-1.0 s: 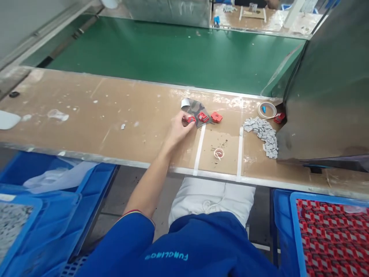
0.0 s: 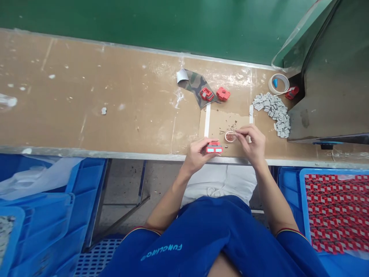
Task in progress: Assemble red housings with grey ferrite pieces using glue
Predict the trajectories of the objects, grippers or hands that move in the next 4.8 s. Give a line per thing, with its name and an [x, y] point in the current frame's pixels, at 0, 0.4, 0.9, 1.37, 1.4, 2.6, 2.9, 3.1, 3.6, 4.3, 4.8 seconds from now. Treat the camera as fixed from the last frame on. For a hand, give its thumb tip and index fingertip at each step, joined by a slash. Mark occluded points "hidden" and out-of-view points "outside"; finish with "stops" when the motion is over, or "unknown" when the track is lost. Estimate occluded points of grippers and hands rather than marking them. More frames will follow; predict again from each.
thin white glue stick: [234, 133] [239, 134] [224, 143] [224, 143] [224, 143] [235, 139] stops
left hand: [222, 154]/[218, 143] [219, 151]/[217, 140] [220, 151]/[219, 144] [221, 151]/[219, 144] [221, 151]/[219, 144] [215, 152]/[218, 135] [215, 157]/[219, 144] [215, 158]/[219, 144] [217, 157]/[220, 145] [216, 160]/[220, 149] [219, 160]/[220, 145]
right hand: [236, 132]/[234, 134] [246, 131]/[246, 135] [228, 144]/[230, 145] [229, 143]/[229, 143] [231, 142]/[231, 142] [262, 111]/[259, 109] [230, 150]/[225, 151] [220, 150]/[218, 151] [222, 149]/[219, 152] [222, 155]/[217, 157] [220, 154]/[217, 153]

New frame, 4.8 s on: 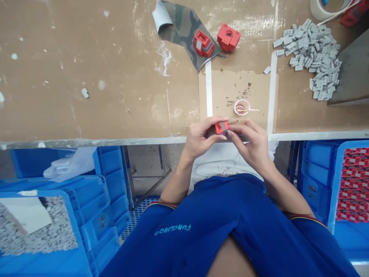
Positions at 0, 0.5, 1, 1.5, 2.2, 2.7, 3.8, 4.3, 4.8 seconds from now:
red plastic housing: [222, 127] [216, 128] [219, 126] [214, 126] [241, 145] [246, 145] [244, 150] [343, 170] outside
left hand: [228, 140]/[227, 121] [222, 138]/[225, 122] [224, 138]/[225, 120] [212, 134]/[219, 118] [230, 148]/[241, 136] [241, 153]/[243, 151] [243, 161]/[253, 137] [307, 179]/outside [204, 66]/outside
right hand: [229, 133]/[224, 132] [224, 132]/[222, 136] [227, 132]/[224, 137] [222, 137]/[217, 134] [233, 153]/[239, 132] [241, 155]/[243, 135] [252, 156]/[253, 160] [349, 184]/[358, 189] outside

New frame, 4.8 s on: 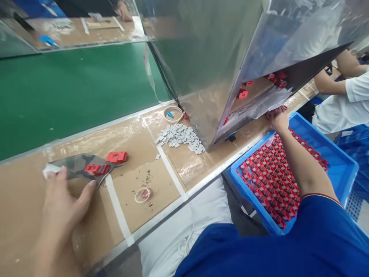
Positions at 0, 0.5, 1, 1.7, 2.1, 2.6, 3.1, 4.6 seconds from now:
red plastic housing: [97, 169] [97, 168] [91, 230] [110, 226] [101, 225] [113, 229] [108, 224] [136, 218]
thin white glue stick: [147, 195] [147, 195] [147, 195] [141, 198] [144, 196] [149, 193] [148, 194] [138, 203]
left hand: [105, 183]/[66, 158] [111, 167]/[102, 163] [51, 260]/[92, 215] [99, 241]/[116, 216] [85, 244]/[100, 216] [123, 230]/[102, 227] [76, 246]/[107, 216] [135, 228]/[135, 214]
right hand: [273, 116]/[272, 115] [266, 140]/[266, 139] [164, 211]/[165, 195] [142, 200]/[141, 200] [146, 195]/[150, 194] [149, 192]/[154, 189] [146, 194]/[155, 189] [141, 204]/[141, 205]

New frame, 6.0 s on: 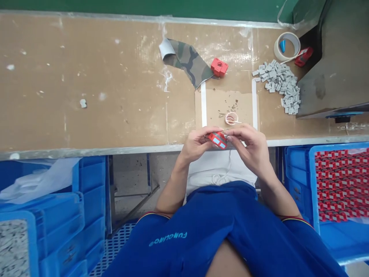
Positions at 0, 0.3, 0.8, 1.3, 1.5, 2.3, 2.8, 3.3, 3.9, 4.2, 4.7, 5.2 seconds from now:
red plastic housing: [217, 140] [218, 140] [217, 140] [220, 135] [218, 133] [219, 135] [219, 133] [214, 137] [232, 142] [236, 147] [239, 150] [260, 161]
left hand: [220, 145]/[222, 131] [221, 145]/[223, 131] [219, 142]/[223, 132] [221, 145]/[221, 124] [221, 143]/[222, 127] [222, 146]/[223, 129] [221, 147]/[222, 131] [211, 142]/[212, 129] [226, 149]/[227, 145] [230, 152]/[231, 152] [239, 159]/[244, 140] [261, 174]/[280, 155]
right hand: [227, 136]/[222, 137] [226, 137]/[224, 139] [227, 140]/[218, 143] [229, 137]/[223, 135] [226, 138]/[220, 136] [226, 142]/[222, 144] [223, 141]/[223, 146] [214, 148]/[219, 130] [227, 151]/[228, 133] [231, 156]/[233, 140] [245, 155]/[245, 146] [267, 166]/[266, 170]

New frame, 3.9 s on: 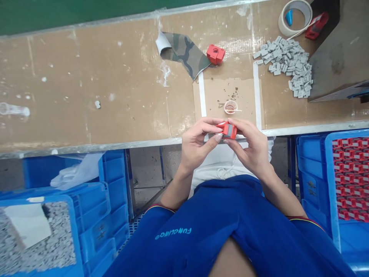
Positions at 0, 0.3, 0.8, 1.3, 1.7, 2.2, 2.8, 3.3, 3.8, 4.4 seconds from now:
red plastic housing: [228, 130] [232, 135] [237, 138] [259, 149] outside hidden hidden hidden hidden hidden
red plastic housing: [216, 54] [216, 54] [216, 54] [216, 54] [217, 58] [195, 81] [200, 113] [192, 106] [198, 120] [216, 124]
thin white glue stick: [234, 111] [234, 111] [234, 111] [234, 111] [234, 111] [234, 111] [234, 111] [230, 106] [238, 102] [223, 116]
left hand: [222, 138]/[223, 133] [227, 141]/[227, 140] [238, 148]/[242, 128] [261, 163]/[281, 142] [227, 66]/[229, 53] [194, 71]/[197, 69] [190, 110]/[202, 102] [181, 105]/[194, 100] [194, 127]/[208, 117] [226, 132]/[219, 123]
right hand: [224, 140]/[223, 121] [229, 145]/[228, 128] [243, 144]/[243, 134] [267, 155]/[266, 159] outside unknown

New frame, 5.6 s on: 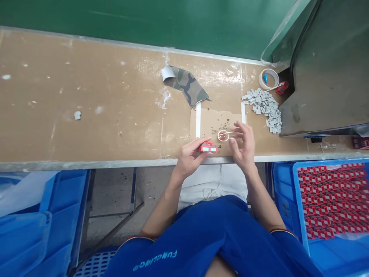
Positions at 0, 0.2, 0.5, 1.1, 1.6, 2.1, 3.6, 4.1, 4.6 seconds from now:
red plastic housing: [208, 148] [207, 147] [208, 149] [208, 151] [208, 154] [209, 155] [209, 152] [209, 151] [206, 150]
small grey ferrite piece: hidden hidden [253, 106] [250, 124] [215, 151] [215, 153] hidden hidden hidden
left hand: [212, 153]/[212, 139] [210, 152]/[212, 138] [210, 153]/[213, 139] [210, 156]/[210, 144] [211, 158]/[211, 145] [211, 159]/[212, 146] [211, 161]/[214, 147] [212, 159]/[214, 145] [209, 158]/[211, 145]
right hand: [235, 134]/[235, 121] [256, 112]/[253, 110] [252, 107]/[250, 110] [250, 124]/[250, 125] [216, 152]/[213, 154] [216, 152]/[215, 157] [214, 156]/[214, 161] [214, 155]/[212, 158] [211, 154]/[210, 158]

